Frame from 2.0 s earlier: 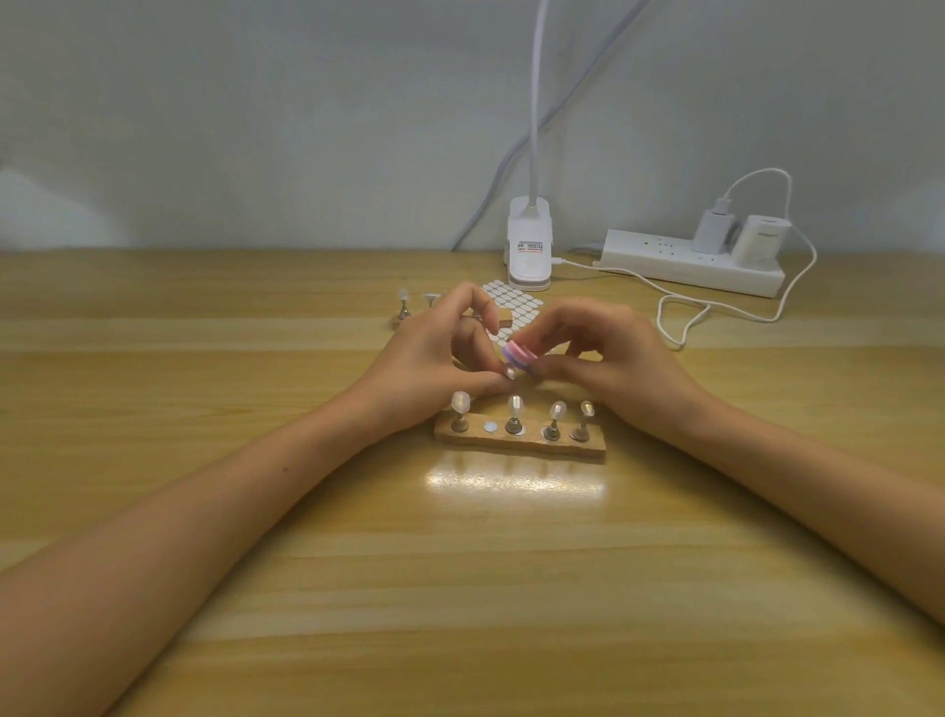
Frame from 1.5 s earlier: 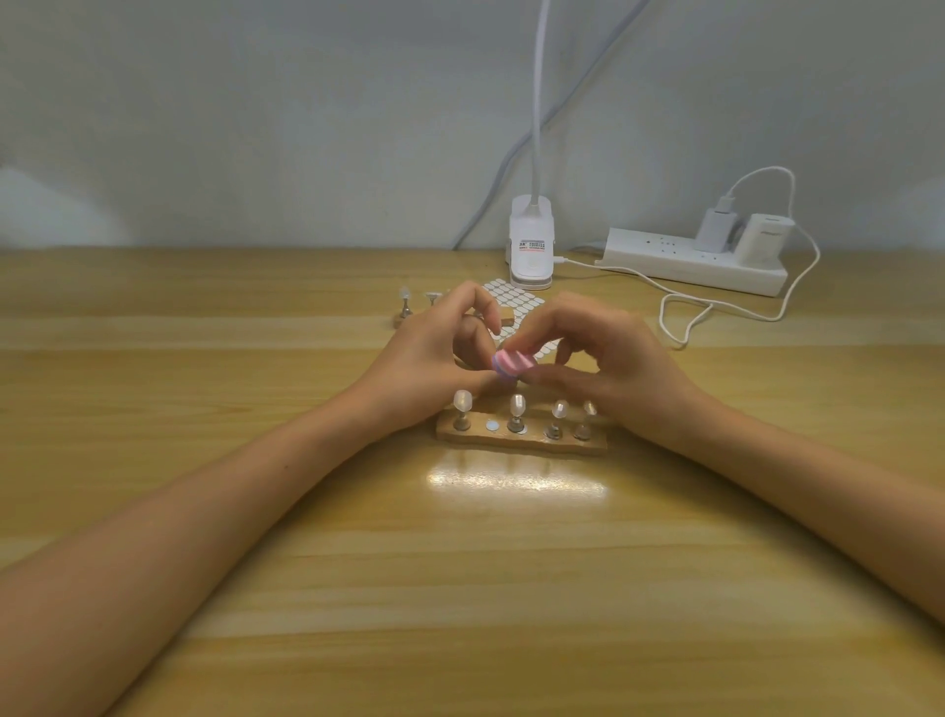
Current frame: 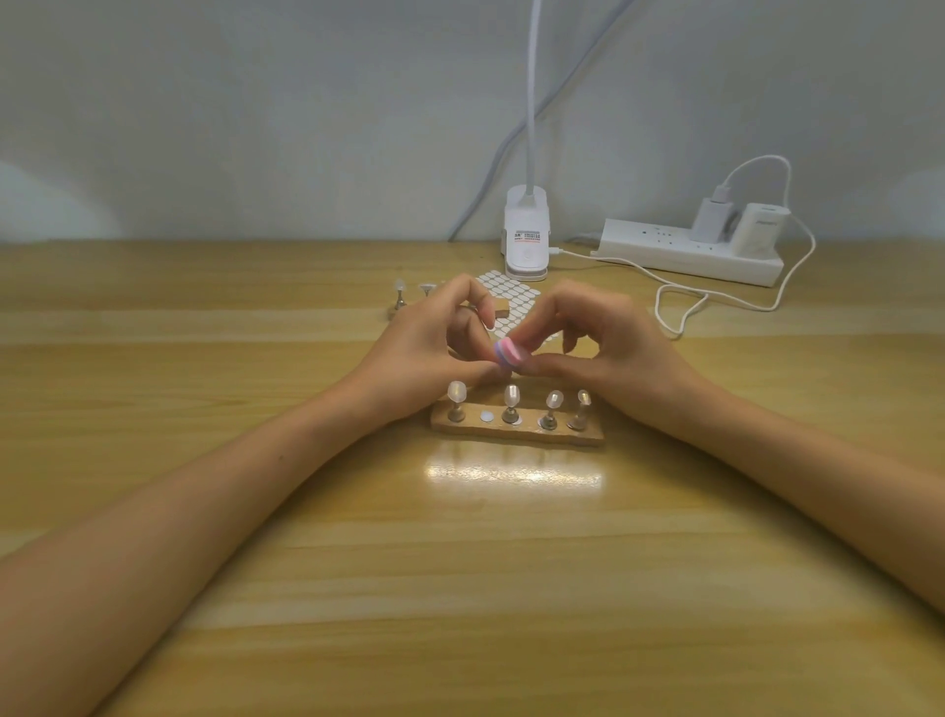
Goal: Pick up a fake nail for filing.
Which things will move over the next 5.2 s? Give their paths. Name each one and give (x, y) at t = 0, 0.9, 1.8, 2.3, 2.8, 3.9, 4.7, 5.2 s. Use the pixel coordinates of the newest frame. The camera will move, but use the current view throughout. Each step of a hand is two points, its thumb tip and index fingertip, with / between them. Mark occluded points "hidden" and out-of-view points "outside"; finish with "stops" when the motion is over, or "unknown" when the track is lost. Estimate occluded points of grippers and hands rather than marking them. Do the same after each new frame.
pink and purple nail buffer: (511, 353) (523, 344) (520, 353) (522, 347) (518, 341) (528, 331) (509, 340) (499, 352)
left hand: (512, 372)/(488, 331) (510, 376)/(488, 330) (510, 376)/(488, 332) (510, 376)/(489, 332) (508, 376)/(489, 331) (506, 384)/(503, 318) (511, 381)/(498, 323) (510, 379)/(497, 323)
right hand: (512, 357)/(525, 349) (522, 353)/(530, 345) (524, 357)/(527, 350) (522, 351)/(524, 344) (520, 349)/(521, 342) (534, 337)/(523, 313) (511, 348)/(511, 340) (510, 350)/(501, 341)

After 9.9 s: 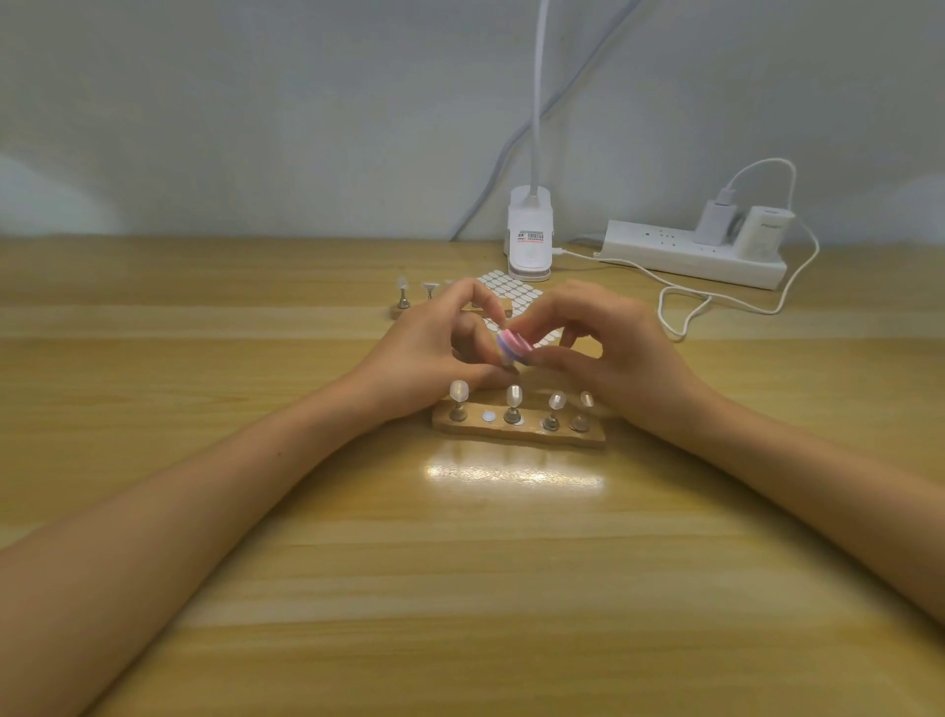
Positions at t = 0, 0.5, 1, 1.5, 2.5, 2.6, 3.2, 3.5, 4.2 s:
pink and purple nail buffer: (514, 344) (509, 354) (520, 353) (524, 342) (509, 358) (519, 346) (529, 342) (525, 337) (537, 338)
fake nail on metal holder: (509, 370) (510, 369) (511, 369) (508, 363) (509, 365) (509, 365) (509, 363) (507, 364) (482, 322)
left hand: (513, 379)/(501, 328) (515, 375)/(501, 326) (515, 376)/(501, 328) (515, 378)/(501, 327) (515, 377)/(498, 331) (514, 378)/(497, 330) (515, 379)/(500, 331) (514, 380)/(500, 331) (491, 333)/(481, 279)
right hand: (521, 355)/(522, 344) (516, 359)/(518, 348) (518, 357)/(525, 350) (522, 359)/(522, 346) (520, 362)/(504, 342) (527, 356)/(514, 341) (533, 348)/(517, 328) (530, 348)/(514, 328) (537, 339)/(527, 311)

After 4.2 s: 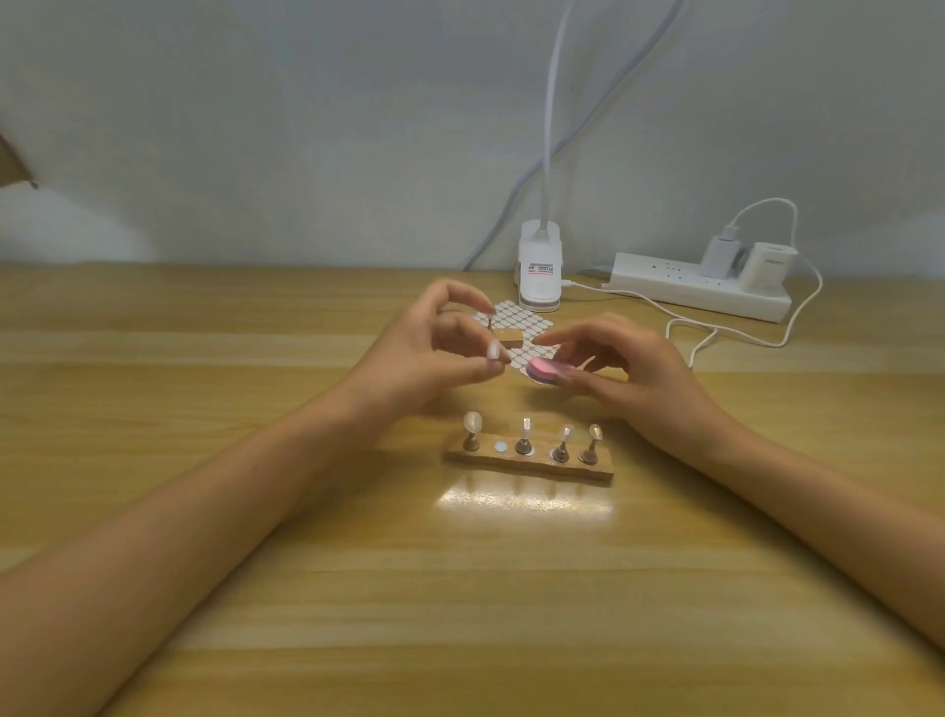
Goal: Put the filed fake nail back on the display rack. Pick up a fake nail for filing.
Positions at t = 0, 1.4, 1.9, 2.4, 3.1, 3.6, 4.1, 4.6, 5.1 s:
pink and purple nail buffer: (548, 371) (581, 340) (577, 344) (553, 349) (515, 387) (521, 385) (526, 376) (517, 399) (527, 389)
fake nail on metal holder: (495, 355) (497, 430) stops
fake nail on metal holder: (526, 436) (526, 436) (525, 443) (503, 387) (507, 397) stops
left hand: (504, 366)/(494, 315) (515, 448)/(521, 386) (535, 444)/(554, 377) (513, 397)/(511, 330) (510, 410)/(502, 355) stops
right hand: (548, 373)/(538, 345) (590, 343)/(571, 320) (582, 345)/(566, 321) (553, 358)/(545, 329) (517, 392)/(514, 369) (522, 397)/(513, 371) (527, 394)/(514, 367) (526, 402)/(514, 377) (530, 399)/(522, 379)

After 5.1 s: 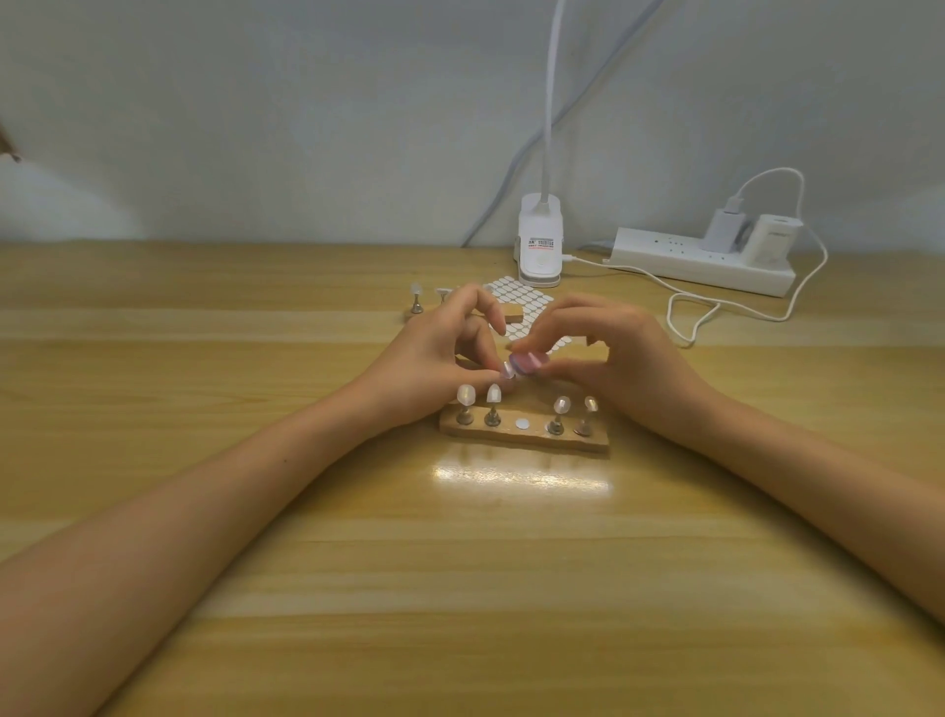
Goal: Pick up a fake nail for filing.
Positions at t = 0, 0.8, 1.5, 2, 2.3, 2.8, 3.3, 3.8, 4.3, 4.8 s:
pink and purple nail buffer: (527, 362) (514, 373) (520, 358) (527, 350) (513, 361) (511, 364) (532, 337) (541, 319) (527, 338) (513, 353)
right hand: (530, 373)/(522, 352) (526, 375)/(515, 358) (530, 364)/(511, 341) (533, 353)/(514, 328) (526, 363)/(508, 339) (526, 366)/(502, 342) (533, 343)/(519, 320) (543, 320)/(537, 307) (527, 339)/(530, 322) (515, 360)/(518, 342)

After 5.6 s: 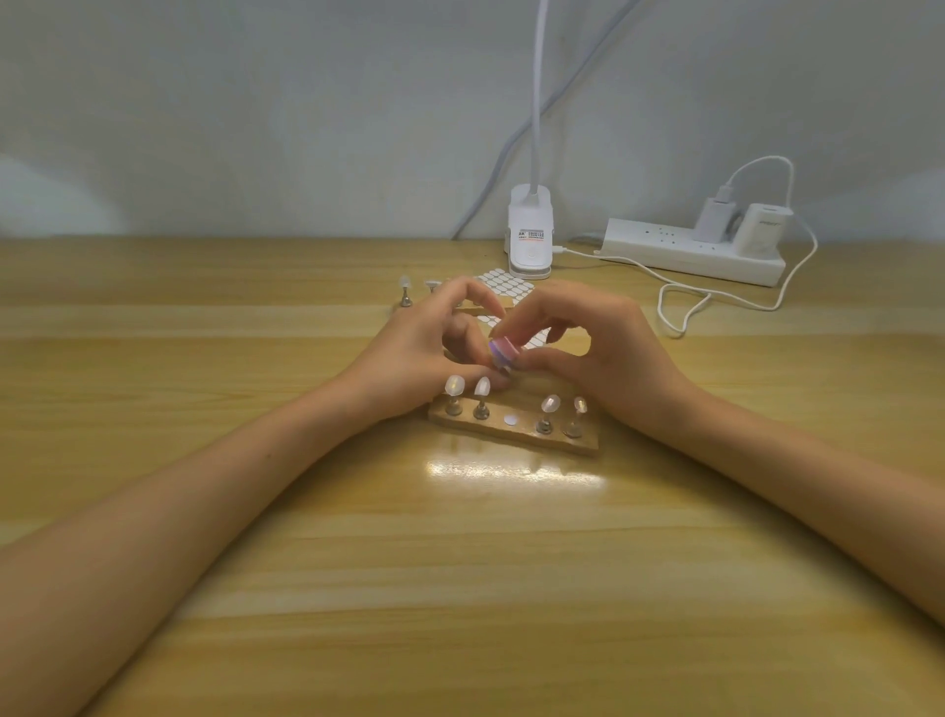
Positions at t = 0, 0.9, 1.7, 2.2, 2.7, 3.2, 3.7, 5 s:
pink and purple nail buffer: (505, 352) (508, 352) (500, 357) (510, 349) (513, 342) (511, 332) (512, 333) (500, 350)
right hand: (506, 358)/(506, 345) (506, 357)/(506, 347) (508, 360)/(499, 343) (513, 357)/(502, 339) (510, 348)/(507, 333) (509, 343)/(517, 319) (508, 346)/(526, 324) (507, 353)/(515, 340)

